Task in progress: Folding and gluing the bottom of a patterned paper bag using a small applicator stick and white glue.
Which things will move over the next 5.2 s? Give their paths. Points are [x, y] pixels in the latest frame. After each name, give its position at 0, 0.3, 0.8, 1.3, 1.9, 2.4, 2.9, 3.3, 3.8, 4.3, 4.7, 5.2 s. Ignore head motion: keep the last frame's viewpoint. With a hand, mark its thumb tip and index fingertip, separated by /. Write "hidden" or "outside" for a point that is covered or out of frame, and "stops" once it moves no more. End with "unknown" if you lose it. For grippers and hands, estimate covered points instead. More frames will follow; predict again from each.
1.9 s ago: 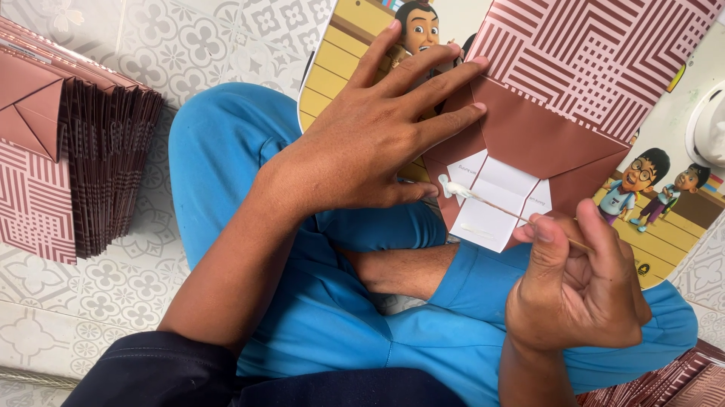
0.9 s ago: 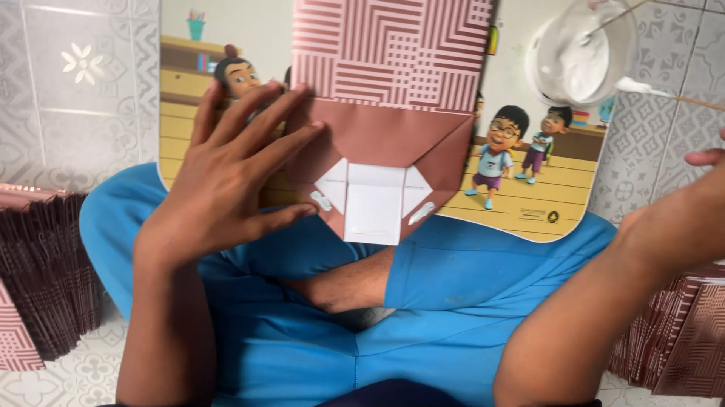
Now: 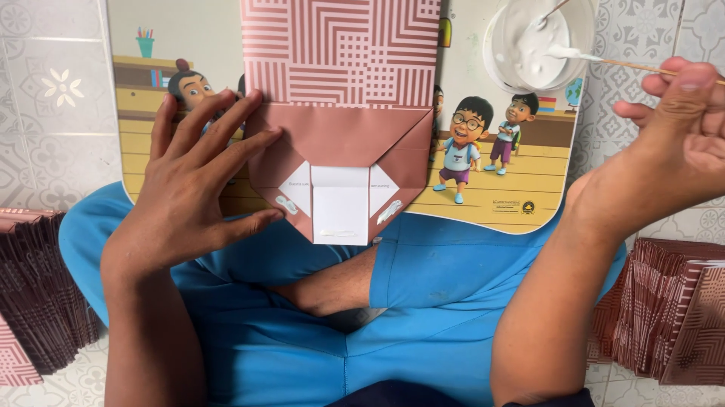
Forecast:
pink and maroon patterned paper bag: [341, 97] [342, 98] [341, 105] [337, 106] [335, 107] [336, 105] [336, 105] [337, 105] [337, 105] [334, 108] [329, 111] [335, 110]
thin wooden glue applicator stick: [629, 64] [631, 62] [387, 210] [365, 220] [365, 229] [366, 236] [368, 241] [368, 243] [371, 239] [359, 229] [352, 224] [354, 236]
right hand: [694, 70]/[690, 67] [714, 85]/[702, 76] [420, 212]/[440, 176] [390, 222]/[408, 193] [397, 238]/[413, 210] [395, 240]/[411, 217] [394, 238]/[405, 220] [393, 242]/[407, 222] [399, 243]/[415, 220] [385, 232]/[398, 211] [377, 231]/[394, 206] [380, 240]/[393, 219]

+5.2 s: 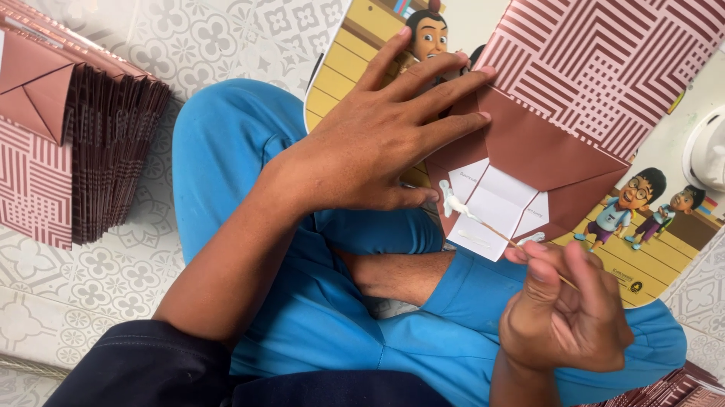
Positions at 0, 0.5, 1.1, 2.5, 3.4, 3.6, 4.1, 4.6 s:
thin wooden glue applicator stick: [510, 242] [650, 292] [621, 285] [624, 278] outside outside outside outside
left hand: [407, 197]/[483, 115] [421, 200]/[491, 116] [422, 198]/[490, 114] [417, 194]/[489, 116] [434, 188]/[484, 104] [440, 182]/[485, 103] [448, 185]/[489, 100] [449, 185]/[493, 96]
right hand: [543, 258]/[575, 245] outside [657, 303]/[702, 296] [664, 298]/[704, 289] outside outside outside [675, 249]/[688, 219]

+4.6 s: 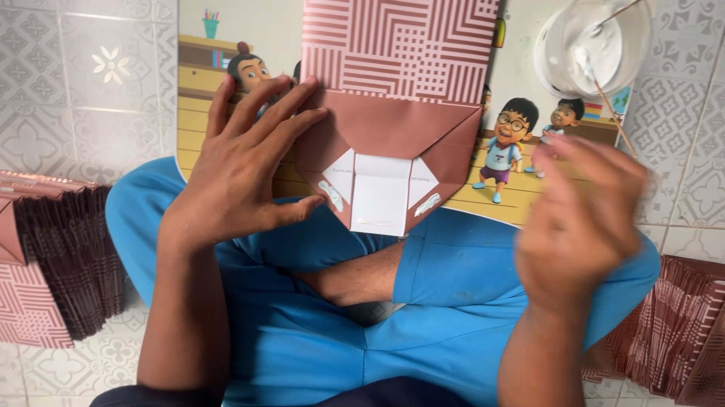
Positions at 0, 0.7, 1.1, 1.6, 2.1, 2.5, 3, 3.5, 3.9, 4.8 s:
left hand: [322, 200]/[324, 112] [303, 193]/[322, 121] [298, 174]/[344, 131] [324, 163]/[347, 133] [336, 171]/[356, 141] [336, 165]/[356, 137] [339, 167]/[355, 138] [338, 163]/[390, 129] [365, 169]/[409, 143] [386, 174]/[422, 141]
right hand: [546, 181]/[530, 152] [439, 161]/[416, 153] [439, 179]/[419, 169] [444, 174]/[408, 162] [438, 172]/[403, 167] [442, 164]/[415, 157] [465, 169]/[417, 147] [433, 167]/[403, 127] [460, 162]/[421, 117] [484, 155]/[441, 108]

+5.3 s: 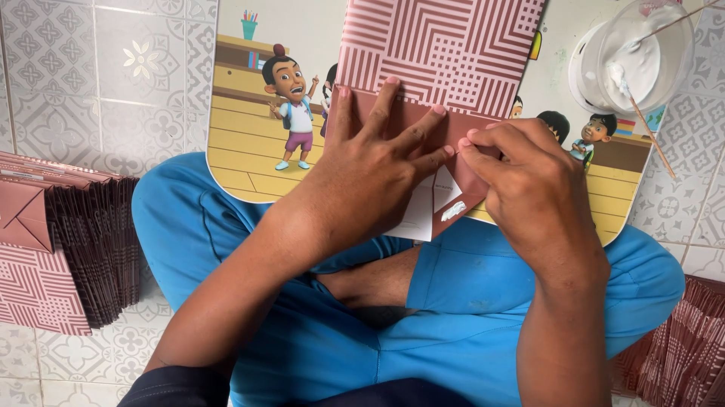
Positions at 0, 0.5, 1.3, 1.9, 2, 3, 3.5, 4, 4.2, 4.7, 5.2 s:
pink and maroon patterned paper bag: [427, 96] [426, 98] [422, 98] [423, 97] [420, 101] [422, 101] [421, 99] [427, 79] [425, 74] [421, 71] [415, 75]
left hand: [408, 179]/[448, 142] [398, 178]/[436, 142] [402, 177]/[434, 142] [374, 165]/[397, 137] [365, 161]/[384, 144] [345, 221]/[351, 91] [354, 209]/[344, 81] [366, 176]/[353, 70] [362, 171]/[353, 67] [360, 173]/[353, 65] [346, 150]/[285, 52]
right hand: [482, 155]/[458, 145] [468, 163]/[455, 166] [474, 177]/[439, 159] [473, 170]/[447, 150] [467, 173]/[447, 152] [458, 183]/[437, 163] [478, 180]/[439, 163] [515, 176]/[465, 126] [508, 172]/[477, 117] [440, 193]/[421, 149] [385, 202]/[373, 150]

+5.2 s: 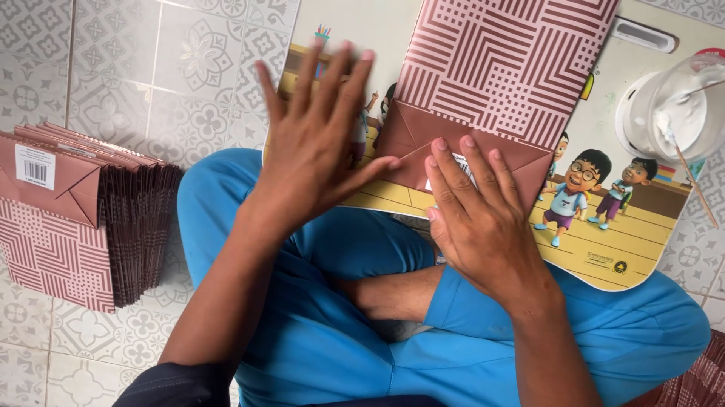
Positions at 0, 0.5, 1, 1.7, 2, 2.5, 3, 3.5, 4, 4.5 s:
pink and maroon patterned paper bag: [487, 93] [485, 93] [486, 94] [492, 93] [495, 88] [496, 88] [502, 85] [499, 90] [502, 91] [506, 90]
left hand: [404, 158]/[363, 57] [409, 158]/[359, 57] [413, 162]/[359, 58] [430, 143]/[368, 48] [433, 133]/[384, 48] [438, 132]/[400, 49] [453, 126]/[405, 43] [450, 164]/[464, 145] [437, 140]/[431, 116] [432, 180]/[453, 147]
right hand: [433, 213]/[431, 160] [435, 212]/[431, 160] [438, 212]/[431, 160] [440, 211]/[434, 157] [443, 211]/[437, 158] [447, 205]/[443, 159] [461, 202]/[459, 160] [466, 208]/[465, 173] [462, 207]/[459, 164] [462, 209]/[462, 165]

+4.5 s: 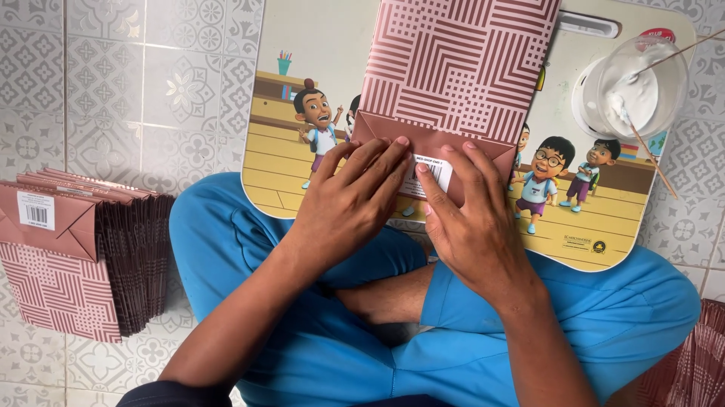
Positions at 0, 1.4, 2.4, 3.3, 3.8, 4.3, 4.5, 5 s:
left hand: [394, 182]/[407, 150] [413, 201]/[437, 158] [438, 202]/[454, 155] [440, 197]/[460, 162] [437, 199]/[464, 164] [434, 201]/[469, 174] [437, 199]/[466, 170] [437, 198]/[466, 168]
right hand: [430, 207]/[420, 165] [451, 196]/[445, 169] [468, 198]/[465, 175] [473, 208]/[471, 177] [475, 215]/[471, 182] [478, 219]/[477, 196] [484, 225]/[478, 194] [497, 233]/[487, 206]

